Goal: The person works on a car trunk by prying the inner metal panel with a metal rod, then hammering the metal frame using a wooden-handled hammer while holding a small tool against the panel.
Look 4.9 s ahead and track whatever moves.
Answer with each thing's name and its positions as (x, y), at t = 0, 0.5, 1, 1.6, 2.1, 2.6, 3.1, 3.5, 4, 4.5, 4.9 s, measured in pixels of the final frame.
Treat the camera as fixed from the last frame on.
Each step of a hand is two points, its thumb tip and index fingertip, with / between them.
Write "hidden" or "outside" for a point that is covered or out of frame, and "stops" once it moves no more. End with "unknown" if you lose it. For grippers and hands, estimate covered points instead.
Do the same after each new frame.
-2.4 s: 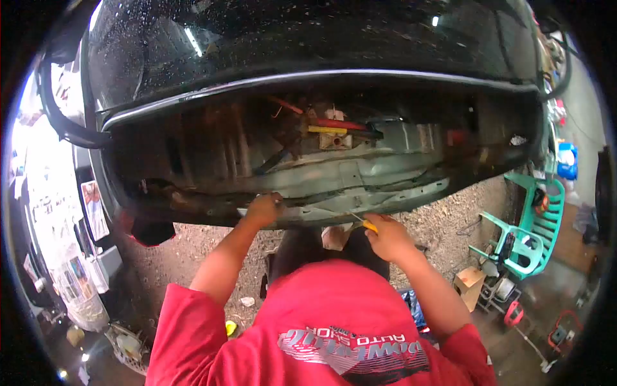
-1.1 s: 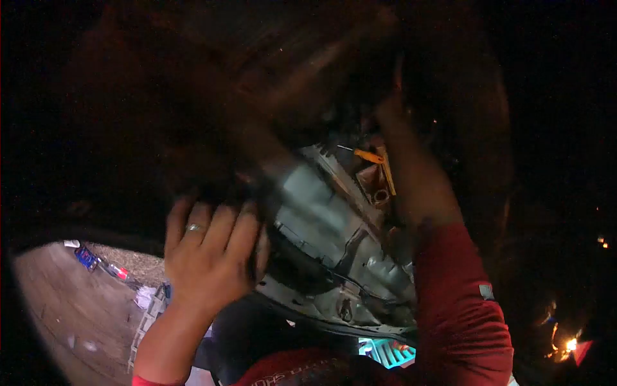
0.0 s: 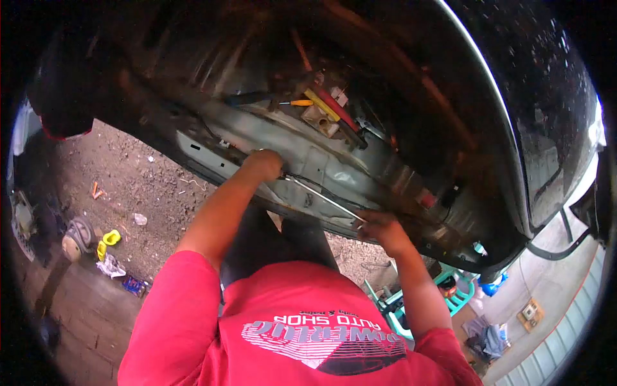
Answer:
long metal pry rod: (326, 199) (324, 184) (323, 179) (315, 188) (318, 189) (320, 177) (315, 193) (321, 188) (309, 197) (375, 215) (367, 212)
left hand: (279, 172)/(273, 170) (281, 169)/(278, 167) (281, 171)/(279, 167) (282, 171)/(280, 168) (291, 174)/(285, 172) (289, 173)/(284, 169) (292, 171)/(288, 169) (292, 171)/(287, 167) (298, 162)/(295, 157) (326, 192)/(322, 177) (331, 195)/(326, 193)
right hand: (364, 226)/(355, 213) (362, 190)/(351, 185) (356, 181)/(348, 177) (343, 206)/(340, 202) (342, 203)/(341, 202) (346, 182)/(344, 181) (334, 208)/(334, 207) (345, 197)/(345, 196) (322, 216)/(325, 218) (400, 225)/(400, 224) (387, 220)/(390, 223)

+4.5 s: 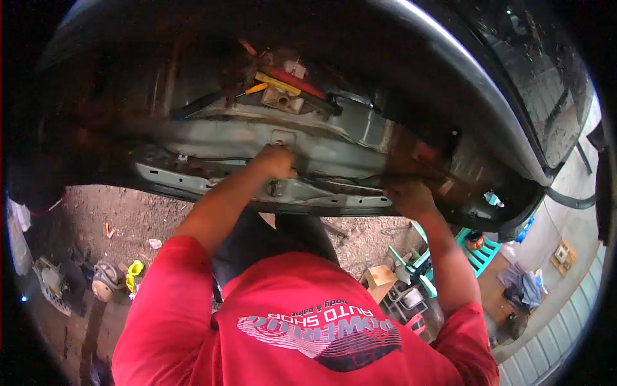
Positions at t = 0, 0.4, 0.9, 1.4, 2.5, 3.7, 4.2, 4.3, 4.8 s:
long metal pry rod: (353, 186) (344, 185) (337, 191) (340, 187) (340, 181) (337, 191) hidden hidden hidden
left hand: (294, 175)/(289, 160) (305, 176)/(300, 174) (306, 173)/(303, 174) (305, 173)/(301, 170) (308, 173)/(303, 171) (308, 172)/(303, 168) (309, 175)/(301, 169) (309, 176)/(302, 169) (307, 170)/(304, 160)
right hand: (384, 192)/(386, 190) (369, 189)/(375, 191) (361, 201)/(366, 203) (362, 193)/(367, 195) (364, 183)/(371, 184) (361, 201)/(368, 201) (373, 173)/(370, 163) stops

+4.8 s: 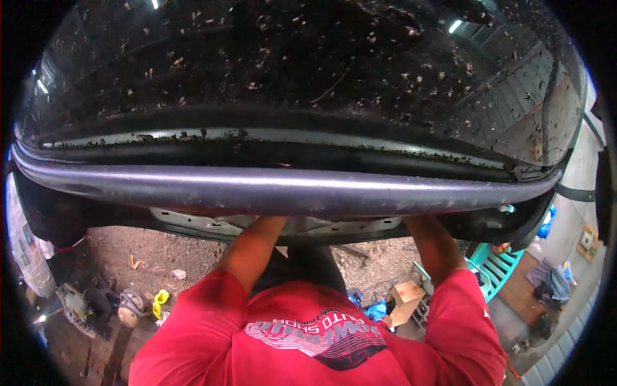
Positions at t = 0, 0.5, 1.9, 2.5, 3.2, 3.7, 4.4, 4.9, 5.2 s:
long metal pry rod: hidden (336, 210) (329, 228) (256, 223) (205, 203) (203, 209) (204, 205) (204, 213) (208, 208)
left hand: (312, 200)/(309, 189) (318, 203)/(312, 199) (321, 202)/(317, 191) (196, 202)/(195, 191) (200, 199)/(202, 194) (202, 195)/(204, 192) (203, 196)/(202, 194) (201, 194)/(204, 190) (200, 192)/(200, 189)
right hand: (368, 198)/(368, 191) (356, 213)/(365, 205) (336, 256)/(337, 251) (284, 237)/(276, 223) (224, 205)/(217, 199) (224, 221)/(217, 212) (220, 215)/(217, 207) (216, 227)/(215, 218) (228, 223)/(226, 217)

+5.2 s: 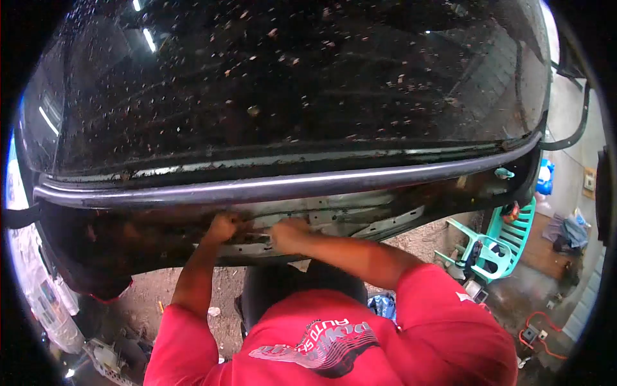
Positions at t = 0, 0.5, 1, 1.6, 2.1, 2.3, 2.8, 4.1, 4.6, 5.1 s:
long metal pry rod: (258, 234) (256, 246) (368, 228) (429, 205) (414, 196) (410, 196) (408, 196) stops
left hand: (241, 222)/(240, 220) (236, 206)/(233, 202) (290, 217)/(280, 212) (379, 209)/(369, 203) (375, 208)/(372, 202) (377, 205)/(374, 200) (380, 203)/(375, 200) stops
right hand: (281, 243)/(276, 239) (281, 264)/(274, 248) (360, 264)/(361, 250) (445, 217)/(440, 209) (434, 182)/(433, 182) (426, 183)/(427, 181) (424, 183)/(426, 181) (424, 191)/(427, 184) (420, 191)/(424, 184) (418, 191)/(424, 185)

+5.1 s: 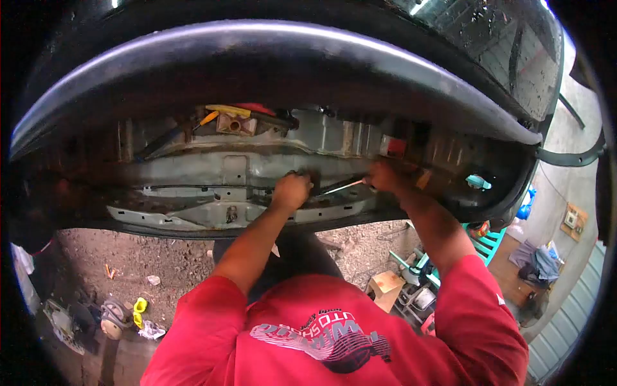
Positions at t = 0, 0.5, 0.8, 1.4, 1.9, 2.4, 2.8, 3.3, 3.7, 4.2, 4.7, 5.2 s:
long metal pry rod: (343, 187) (344, 197) (342, 202) (344, 209) (385, 195) hidden hidden hidden (324, 183) (329, 181) (330, 178) (330, 187)
left hand: (311, 185)/(305, 183) (312, 185)/(306, 183) (313, 185)/(307, 182) (320, 176)/(313, 172) (336, 190)/(329, 180) (329, 164)/(328, 155) (309, 190)/(304, 194) (290, 189)/(294, 183) (308, 182)/(310, 179) (313, 180)/(314, 178) (317, 175)/(317, 174) (318, 191)/(318, 187)
right hand: (362, 182)/(373, 177) (365, 197)/(369, 192) (369, 217)/(366, 211) (365, 240)/(364, 229) (404, 211)/(400, 207) (323, 190)/(323, 183) (297, 223)/(296, 217) (337, 201)/(340, 192) (512, 238)/(517, 218) (522, 195)/(532, 181) (369, 172)/(367, 169) (357, 172)/(357, 171)

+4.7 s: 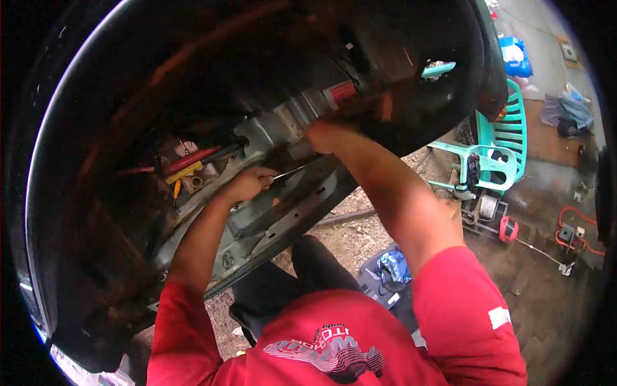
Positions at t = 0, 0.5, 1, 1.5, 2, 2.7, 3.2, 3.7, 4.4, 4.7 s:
left hand: (272, 180)/(275, 178) (285, 193)/(286, 187) (286, 189)/(287, 186) (274, 183)/(276, 181) (272, 179)/(274, 178) (272, 183)/(275, 179) (277, 179)/(280, 178) (286, 189)/(285, 189) (296, 189)/(296, 175) (313, 203)/(311, 184)
right hand: (318, 143)/(316, 140) (324, 142)/(325, 140) (330, 147)/(332, 146) (320, 145)/(323, 145) (321, 146)/(322, 143) (317, 144)/(318, 143) (314, 145)/(316, 144) (295, 151)/(294, 144) (268, 205)/(273, 179) (272, 230)/(276, 205)

